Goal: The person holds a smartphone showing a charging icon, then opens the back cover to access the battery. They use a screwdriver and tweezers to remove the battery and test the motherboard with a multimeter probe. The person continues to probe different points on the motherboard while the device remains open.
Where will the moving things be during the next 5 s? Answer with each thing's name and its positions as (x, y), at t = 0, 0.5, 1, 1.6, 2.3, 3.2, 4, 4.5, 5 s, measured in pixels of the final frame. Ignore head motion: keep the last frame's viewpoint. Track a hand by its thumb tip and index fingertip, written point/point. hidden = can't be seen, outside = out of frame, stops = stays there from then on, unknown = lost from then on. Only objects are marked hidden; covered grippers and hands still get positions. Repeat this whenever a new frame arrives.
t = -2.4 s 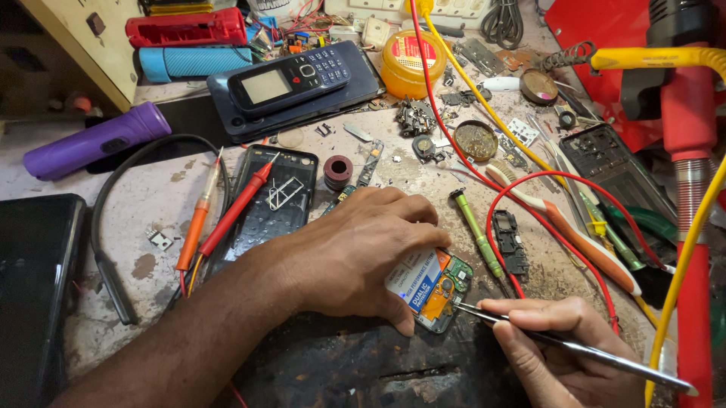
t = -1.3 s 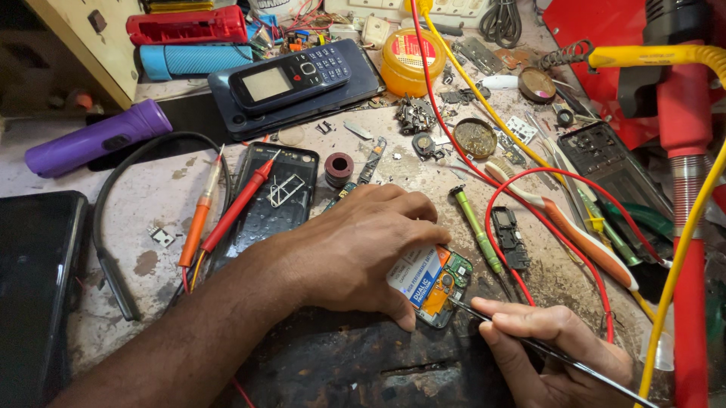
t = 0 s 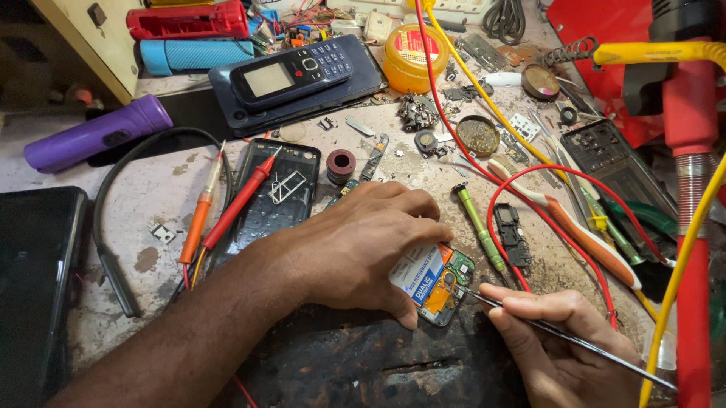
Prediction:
opened smartphone with exposed battery: (407, 266) (408, 267) (408, 267) (406, 267) hidden (409, 270) hidden (447, 363) (455, 323)
metal tweezers: (564, 335) (585, 335) (572, 336) (602, 345) (555, 307) (580, 334) (418, 309) (447, 210) outside
right hand: (502, 318)/(510, 310) (518, 316)/(530, 312) (511, 320)/(520, 315) (544, 302)/(575, 301) (508, 297)/(522, 286) (522, 310)/(538, 304) (383, 344)/(404, 279) (449, 296)/(441, 237) (652, 273)/(658, 247)

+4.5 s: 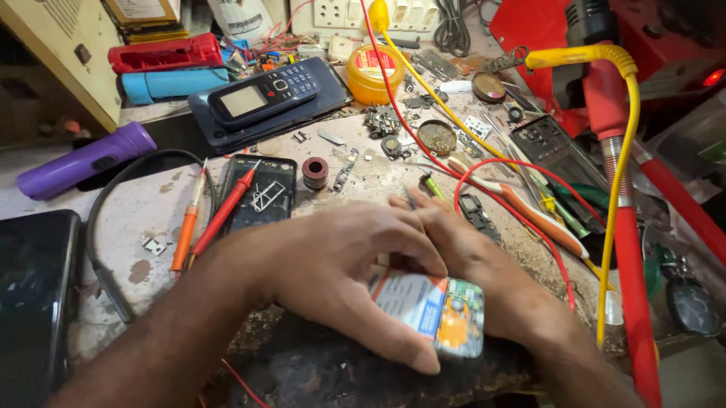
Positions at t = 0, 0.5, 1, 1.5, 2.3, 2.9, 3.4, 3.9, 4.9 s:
opened smartphone with exposed battery: (397, 300) (417, 287) (418, 268) (394, 226) (372, 224) stops
metal tweezers: (411, 202) (641, 264) (532, 251) (476, 307) (493, 268) (505, 238) stops
black phone speaker module: (478, 216) (478, 216) (503, 234) (430, 294) (438, 293) stops
red test probe: (225, 211) (225, 211) (225, 211) (225, 211) (225, 211) (206, 236) (554, 313) (534, 322) (504, 354)
orange test probe with LED: (188, 223) (188, 223) (188, 223) (185, 226) (180, 229) (166, 240) (404, 283) (374, 202) (376, 311)
left hand: (413, 363)/(432, 279) (431, 334)/(409, 257) (433, 314)/(414, 240) (412, 215)/(405, 185) (183, 186)/(175, 164) (173, 184)/(175, 147) (411, 235)/(428, 209) (422, 204)/(420, 181) (413, 322)/(405, 294)
right hand: (418, 278)/(407, 226) (583, 238)/(586, 217) (507, 252)/(524, 231) (459, 305)/(463, 269) (415, 232)/(418, 207) (246, 214)/(244, 200) (509, 275)/(509, 259) (483, 300)/(488, 274) (468, 336)/(466, 305)

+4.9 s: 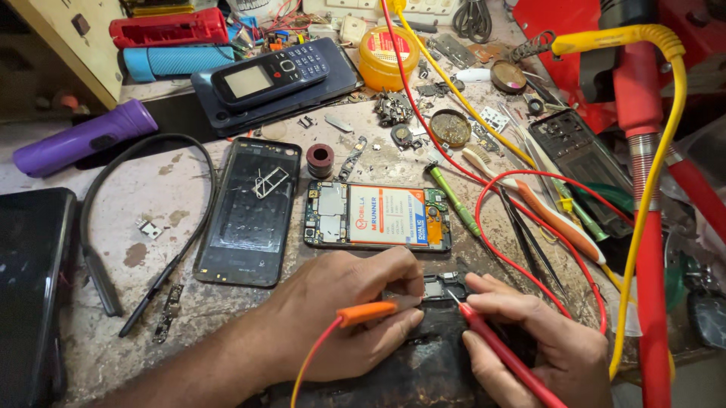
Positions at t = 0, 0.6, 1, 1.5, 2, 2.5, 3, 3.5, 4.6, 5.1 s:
red test probe: (510, 358) (517, 357) (518, 358) (517, 359) (516, 359) (518, 360) (555, 348) (566, 343) (333, 264) (269, 186)
orange test probe with LED: (378, 309) (372, 315) (375, 312) (370, 312) (369, 312) (370, 312) (357, 299) (338, 248) (478, 327) (547, 258)
left hand: (416, 322)/(409, 292) (412, 322)/(410, 293) (410, 320)/(411, 292) (407, 318)/(404, 294) (409, 321)/(404, 290) (408, 320)/(403, 292) (405, 292)/(403, 267) (387, 238)/(380, 214) (378, 224)/(374, 182) (321, 187)/(317, 186)
right hand: (473, 337)/(473, 305) (469, 331)/(469, 306) (469, 330)/(469, 306) (469, 332)/(469, 308) (469, 332)/(468, 307) (468, 332)/(467, 306) (498, 311)/(502, 284) (499, 316)/(501, 283) (436, 301)/(469, 225) (488, 224)/(492, 215)

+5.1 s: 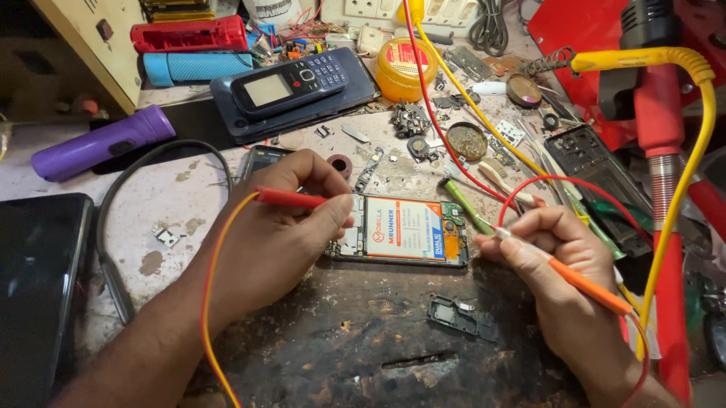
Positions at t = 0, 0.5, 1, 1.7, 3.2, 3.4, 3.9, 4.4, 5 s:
orange test probe with LED: (573, 278) (570, 253) (562, 260) (562, 247) stops
left hand: (347, 201)/(341, 200) (339, 193)/(324, 198) (344, 199)/(327, 203) (344, 202)/(328, 206) (343, 204)/(328, 206) (344, 204)/(329, 207) stops
right hand: (511, 241)/(515, 232) (502, 245)/(499, 230) (505, 247)/(506, 228) (506, 238)/(505, 232) stops

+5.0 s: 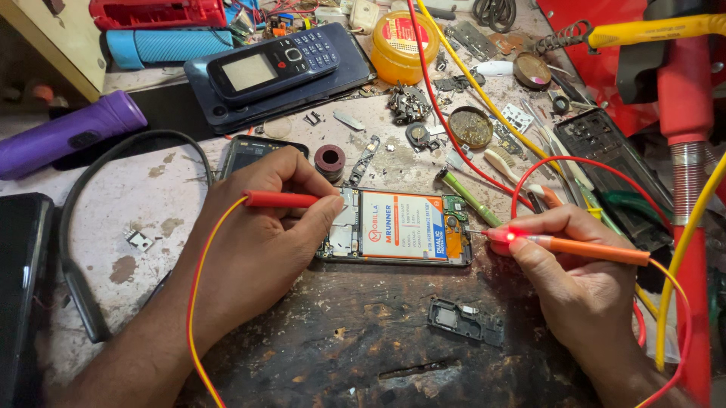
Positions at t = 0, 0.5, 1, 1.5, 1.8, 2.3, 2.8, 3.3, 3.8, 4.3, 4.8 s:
orange test probe with LED: (580, 248) (580, 248) (578, 247) (578, 247) (581, 246) (580, 245) (578, 246) (582, 247) (581, 245) (608, 243) (575, 218)
right hand: (516, 238)/(514, 233) (515, 235)/(514, 228) (514, 236)/(513, 229) (514, 234)/(513, 228) (515, 235)/(515, 228) (516, 233)/(516, 228) (517, 234)/(513, 228) (518, 236)/(516, 232) (518, 236)/(517, 234) (529, 223)/(525, 201) (511, 208)/(505, 191)

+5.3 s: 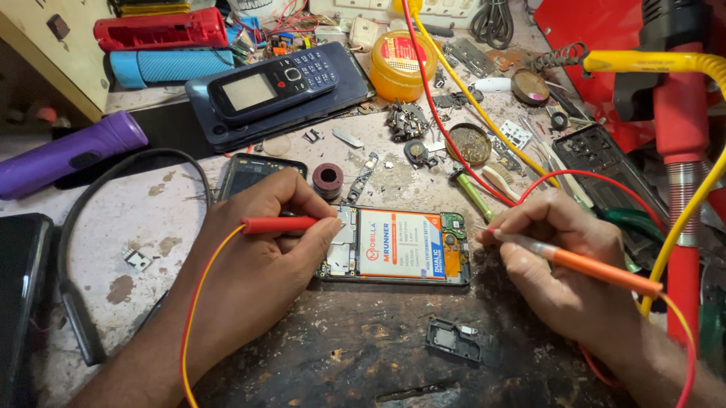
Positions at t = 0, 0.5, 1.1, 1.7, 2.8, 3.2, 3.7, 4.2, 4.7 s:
orange test probe with LED: (588, 265) (570, 248) (573, 243) (565, 255) (563, 256) (562, 258) (563, 258) (590, 236) (564, 239)
right hand: (508, 247)/(506, 234) (500, 243)/(498, 231) (503, 242)/(501, 232) (498, 259)/(489, 245) (503, 278)/(490, 268) (510, 280)/(495, 268) (508, 282)/(491, 266) (514, 250)/(502, 237) (497, 234)/(491, 220)

